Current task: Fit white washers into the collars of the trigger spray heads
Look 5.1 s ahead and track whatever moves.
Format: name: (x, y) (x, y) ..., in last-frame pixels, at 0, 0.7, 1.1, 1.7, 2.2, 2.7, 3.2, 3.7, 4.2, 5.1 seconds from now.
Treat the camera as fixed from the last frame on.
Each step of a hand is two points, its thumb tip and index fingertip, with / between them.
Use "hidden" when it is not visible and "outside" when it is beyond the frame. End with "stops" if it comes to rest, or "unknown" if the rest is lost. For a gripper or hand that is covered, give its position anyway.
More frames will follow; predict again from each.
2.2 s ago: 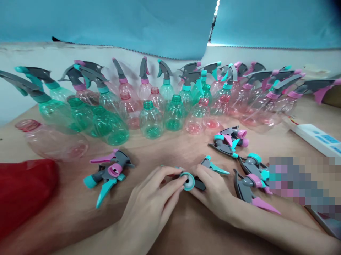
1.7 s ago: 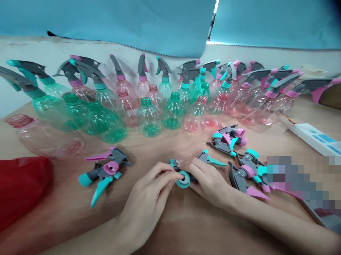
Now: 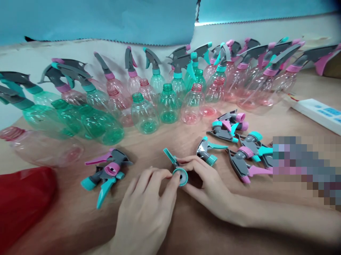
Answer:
gray and teal trigger spray head: (180, 174) (181, 176) (180, 176) (181, 177) (180, 173) (173, 181) (172, 176) (175, 176) stops
white ring washer: (181, 177) (181, 180) (180, 181) (182, 182) (182, 178) (176, 184) (180, 177) (185, 176) hidden hidden
left hand: (168, 185)/(177, 180) (169, 183)/(179, 180) (169, 178)/(173, 180) (170, 187)/(181, 184) (180, 186)/(180, 176) (172, 185)/(173, 162) (172, 180)/(174, 176) (171, 179)/(176, 174) (168, 174)/(172, 173) (167, 183)/(175, 174)
right hand: (183, 181)/(180, 177) (181, 185)/(182, 181) (182, 185)/(183, 180) (184, 184)/(180, 179) (182, 182)/(180, 176) (179, 191)/(168, 181) (181, 193)/(171, 177) (182, 176)/(178, 170) (184, 176)/(183, 168) (182, 172)/(188, 163)

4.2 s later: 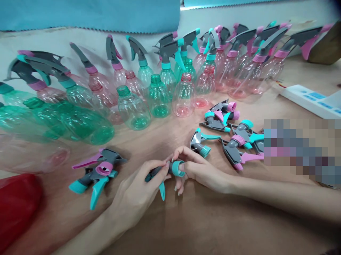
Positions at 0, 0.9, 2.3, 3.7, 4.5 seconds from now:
gray and teal trigger spray head: (167, 170) (169, 171) (161, 164) (160, 164) (163, 167)
left hand: (160, 170)/(166, 168) (161, 179)/(168, 169) (161, 168)/(165, 165) (161, 169)/(162, 162) (159, 172)/(165, 164)
right hand: (177, 170)/(176, 162) (175, 166)/(180, 157) (181, 161)/(175, 161) (180, 157)/(173, 165) (179, 154)/(176, 163)

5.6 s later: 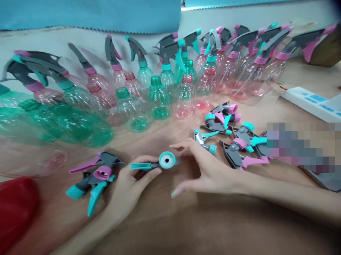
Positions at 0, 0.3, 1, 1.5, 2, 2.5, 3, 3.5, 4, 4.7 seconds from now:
gray and teal trigger spray head: (158, 164) (185, 175) (182, 173) (185, 174) (181, 170) (182, 170) (186, 171) (189, 174) (183, 164) (184, 166)
white ring washer: (167, 161) (195, 178) (189, 175) (188, 176) (188, 173) (188, 173) (188, 171) (188, 169) (188, 166) (183, 167)
left hand: (162, 171)/(162, 166) (164, 181)/(163, 173) (175, 190)/(187, 177) (176, 183)/(185, 176) (174, 193)/(182, 175) (175, 190)/(183, 174) (184, 186)/(189, 175) (185, 178)/(191, 178) (179, 180)/(184, 167) (181, 184)/(182, 168)
right hand: (174, 191)/(171, 152) (175, 188)/(166, 168) (178, 176)/(168, 167) (179, 175)/(166, 166) (180, 171)/(168, 163) (181, 172)/(167, 163) (184, 172)/(168, 161) (185, 172)/(169, 164) (184, 169)/(172, 157) (183, 167)/(171, 157)

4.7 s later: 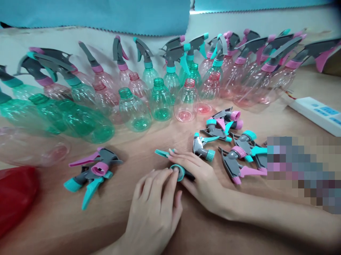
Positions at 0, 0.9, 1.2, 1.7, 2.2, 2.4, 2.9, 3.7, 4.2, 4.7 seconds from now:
gray and teal trigger spray head: (178, 170) (176, 173) (177, 168) (177, 176) (175, 180) (174, 181) (173, 181) (174, 178) (170, 164) (166, 157)
left hand: (174, 188)/(176, 173) (164, 177)/(174, 172) (167, 177)/(175, 172) (172, 178)/(175, 169) (168, 182)/(170, 174) (167, 183)/(170, 173) (169, 186)/(174, 177) (168, 180)/(169, 175) (164, 183)/(166, 192) (164, 175)/(166, 181)
right hand: (178, 171)/(167, 160) (174, 175)/(162, 162) (176, 172)/(168, 158) (176, 176)/(170, 173) (179, 178)/(167, 175) (179, 177)/(167, 176) (177, 178)/(169, 177) (180, 172)/(176, 174) (177, 168)/(174, 170) (177, 164)/(173, 167)

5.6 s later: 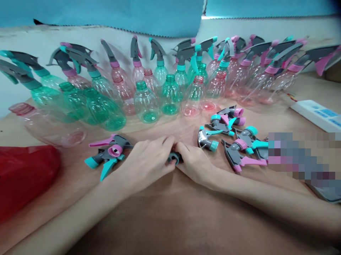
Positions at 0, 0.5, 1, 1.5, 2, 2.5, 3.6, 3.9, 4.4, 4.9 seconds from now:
gray and teal trigger spray head: (175, 157) (177, 158) (176, 151) (181, 149) (176, 156) (178, 154) (178, 155) (180, 151) (177, 155) (178, 151)
left hand: (169, 155)/(171, 153) (167, 156)/(170, 154) (172, 151)/(175, 144) (172, 153)/(173, 147) (171, 161)/(172, 153) (171, 159)/(175, 153) (170, 161)/(175, 156) (170, 148)/(169, 143) (159, 155)/(159, 163) (159, 156)/(158, 161)
right hand: (178, 156)/(173, 155) (182, 155)/(172, 152) (173, 154)/(171, 147) (180, 157)/(180, 152) (178, 162)/(176, 156) (179, 159)/(176, 153) (179, 162)/(178, 154) (181, 157)/(181, 153) (178, 163)/(179, 160) (178, 161)/(178, 153)

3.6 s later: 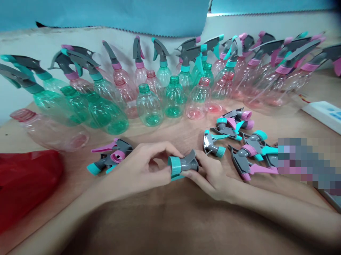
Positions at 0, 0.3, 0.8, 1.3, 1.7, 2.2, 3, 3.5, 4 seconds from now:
gray and teal trigger spray head: (184, 164) (186, 160) (183, 164) (183, 160) (183, 160) (189, 153) (195, 150) (199, 160) (197, 158)
white ring washer: hidden hidden hidden hidden hidden (154, 141) (165, 164) (166, 165) (157, 151)
left hand: (176, 171)/(181, 166) (176, 158)/(174, 151) (164, 164)/(163, 172) (163, 165)/(163, 171) (165, 163)/(162, 168) (152, 145)/(149, 150) (167, 168)/(164, 163) (168, 165)/(163, 166) (159, 161)/(164, 153)
right hand: (186, 172)/(184, 163) (188, 166)/(187, 161) (184, 173)/(185, 169) (183, 170)/(183, 160) (185, 171)/(186, 164) (189, 163)/(193, 162) (189, 153)/(197, 149) (196, 164)/(202, 157) (194, 164)/(199, 160)

